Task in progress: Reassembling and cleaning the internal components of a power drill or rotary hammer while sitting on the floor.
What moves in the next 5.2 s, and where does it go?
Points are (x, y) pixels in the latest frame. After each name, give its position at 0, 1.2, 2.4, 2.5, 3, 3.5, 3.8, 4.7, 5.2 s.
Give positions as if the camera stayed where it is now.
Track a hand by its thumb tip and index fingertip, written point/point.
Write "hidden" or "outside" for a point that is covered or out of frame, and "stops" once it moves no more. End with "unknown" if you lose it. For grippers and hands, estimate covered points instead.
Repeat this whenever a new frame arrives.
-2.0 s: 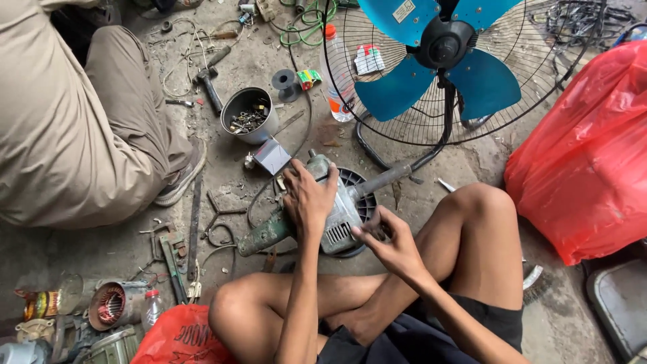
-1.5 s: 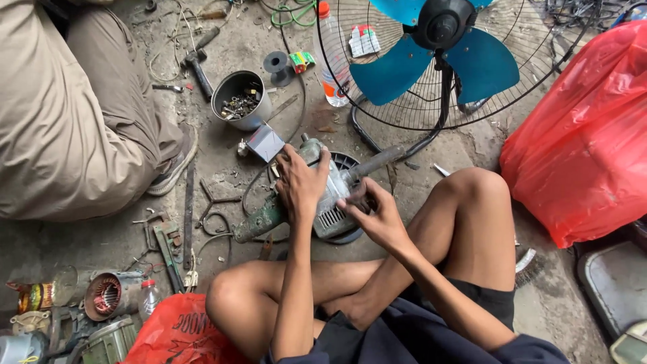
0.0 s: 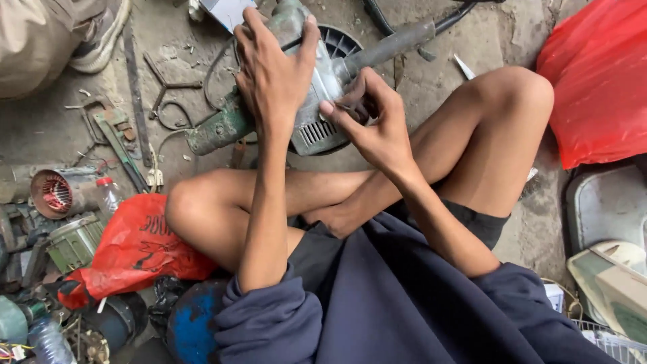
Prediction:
green and silver power drill: (308, 91) (315, 94) (309, 86) (309, 85) (305, 75) (301, 90) (300, 87) (301, 88) (306, 86)
small piece of sandpaper: (337, 105) (345, 104) (361, 128) (355, 110) (355, 124) (339, 108) (331, 102) (338, 117) (349, 130)
left hand: (315, 19)/(251, 3) (314, 22)/(259, 19) (328, 75)/(270, 24) (332, 92)/(268, 22) (258, 20)/(262, 32) (254, 35)/(261, 39) (255, 37)/(258, 37) (249, 29)/(254, 32) (253, 31)/(256, 31)
right hand: (330, 113)/(357, 118) (333, 108)/(361, 116) (348, 125)/(376, 131) (342, 112)/(371, 120) (340, 123)/(372, 130) (331, 114)/(364, 123) (322, 112)/(354, 122) (326, 115)/(361, 125) (335, 128)/(366, 136)

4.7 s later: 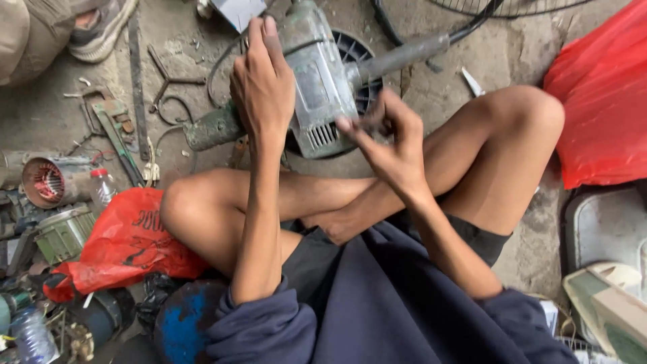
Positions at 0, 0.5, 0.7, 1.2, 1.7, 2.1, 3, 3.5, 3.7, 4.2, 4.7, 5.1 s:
green and silver power drill: (314, 91) (320, 90) (320, 95) (321, 93) (326, 90) (321, 96) (318, 84) (319, 84) (320, 85) (329, 85) stops
small piece of sandpaper: (352, 122) (362, 136) (352, 117) (361, 134) (368, 131) (366, 132) (435, 100) (428, 108) (430, 105) (379, 106) (357, 110) (344, 91)
left hand: (267, 28)/(271, 32) (271, 30)/(272, 30) (275, 38)/(274, 25) (281, 31)/(282, 35) (340, 42)/(278, 34) (336, 49)/(279, 37) (330, 38)/(279, 32) (331, 36)/(281, 30) (330, 37)/(280, 32) (328, 33)/(278, 23) (329, 34)/(277, 25) (318, 27)/(275, 22)
right hand: (339, 120)/(375, 132) (347, 134)/(379, 144) (342, 121)/(375, 132) (350, 129)/(382, 141) (354, 128)/(384, 137) (353, 125)/(384, 136) (428, 106)/(433, 97) (424, 109)/(431, 100) (419, 109)/(435, 93) (375, 107)/(389, 102) (359, 111)/(370, 106) (350, 97)/(375, 108)

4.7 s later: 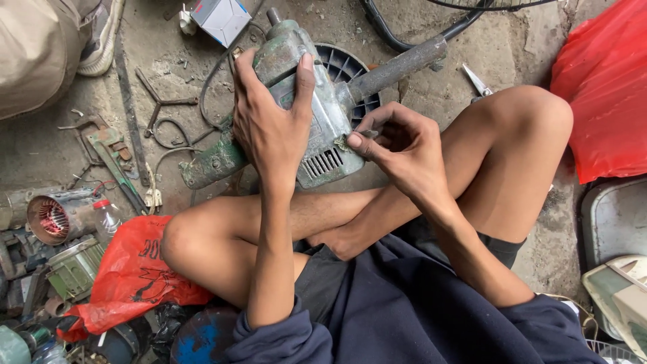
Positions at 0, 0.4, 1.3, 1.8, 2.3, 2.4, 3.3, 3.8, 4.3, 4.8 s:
green and silver power drill: (315, 116) (311, 115) (318, 123) (320, 123) (313, 123) (316, 121) (313, 122) (316, 111) (315, 103) (315, 105)
small piece of sandpaper: (347, 141) (331, 122) (339, 146) (338, 143) (342, 153) (331, 121) (320, 108) (318, 83) (334, 107) (324, 88)
left hand: (310, 64)/(253, 54) (297, 58)/(251, 50) (319, 56)/(261, 56) (315, 55)/(261, 57) (311, 60)/(258, 60) (312, 59)/(259, 58) (296, 57)/(256, 48) (273, 46)/(249, 31) (275, 38)/(248, 26) (277, 43)/(244, 24)
right hand: (349, 142)/(361, 136) (339, 128)/(365, 138) (343, 137)/(369, 154) (342, 136)/(368, 155) (344, 146)/(370, 166) (339, 127)/(364, 148) (331, 111)/(353, 135) (327, 83)/(350, 106) (338, 99)/(361, 129) (334, 92)/(356, 118)

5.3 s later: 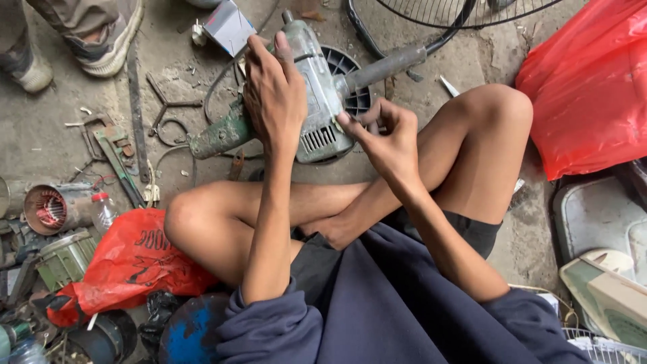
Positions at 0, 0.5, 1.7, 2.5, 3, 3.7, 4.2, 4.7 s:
small piece of sandpaper: (339, 122) (330, 102) (314, 103) (333, 128) (332, 113) (337, 114) (321, 97) (339, 125)
left hand: (283, 39)/(252, 31) (284, 42)/(264, 42) (279, 44)/(265, 46) (281, 46)/(265, 48) (277, 40)/(260, 41) (275, 30)/(262, 37) (278, 44)/(256, 28) (285, 43)/(260, 36)
right hand: (343, 113)/(365, 129) (336, 108)/(358, 124) (324, 104)/(347, 120) (337, 118)/(360, 134) (335, 109)/(358, 126) (339, 111)/(361, 129) (332, 102)/(355, 118) (344, 116)/(368, 133)

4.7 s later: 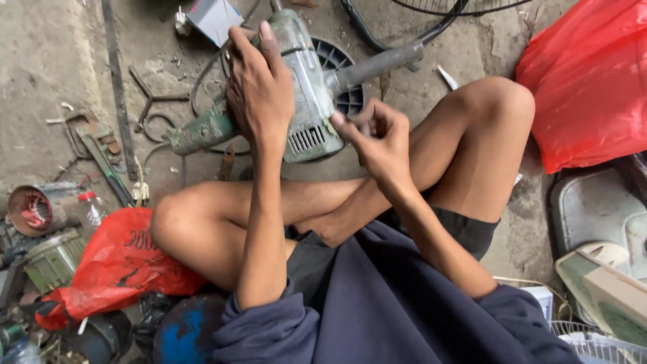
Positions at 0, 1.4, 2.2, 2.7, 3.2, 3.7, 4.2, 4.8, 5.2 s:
small piece of sandpaper: (332, 122) (327, 115) (322, 106) (312, 92) (305, 74) (314, 82) (327, 102) (412, 101) (390, 126)
left hand: (270, 33)/(244, 25) (271, 44)/(253, 44) (263, 22)/(241, 22) (264, 30)/(244, 29) (267, 28)/(258, 36) (273, 40)/(262, 49) (275, 23)/(263, 30) (263, 25)/(259, 36) (269, 23)/(264, 31)
right hand: (337, 113)/(362, 131) (331, 110)/(354, 127) (324, 100)/(349, 119) (318, 89)/(342, 108) (315, 79)/(338, 99) (321, 91)/(344, 107) (331, 92)/(357, 108) (414, 92)/(431, 97) (393, 119)/(402, 114)

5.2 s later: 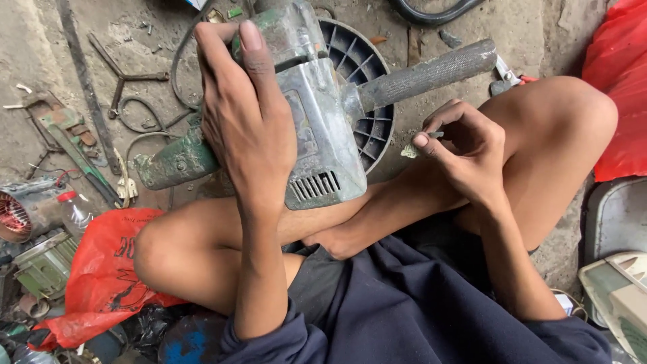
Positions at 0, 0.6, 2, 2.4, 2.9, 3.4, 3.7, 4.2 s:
green and silver power drill: (303, 123) (299, 136) (308, 137) stops
small piece of sandpaper: (413, 148) (370, 305) (430, 165) (369, 241) (324, 272) (335, 249) (356, 231) (364, 212)
left hand: (249, 40)/(244, 38) (242, 58)/(237, 55) (325, 131)/(283, 71) (374, 275)/(361, 256) (322, 271)/(312, 277) (327, 249)/(326, 245) (337, 237)/(341, 236) (117, 227)/(133, 218)
right hand: (418, 139)/(432, 135) (369, 306)/(369, 286) (428, 172)/(439, 156) (375, 249)/(389, 228) (383, 231)/(384, 232) (376, 189)/(389, 203) (365, 219)/(369, 209) (364, 208)/(369, 203)

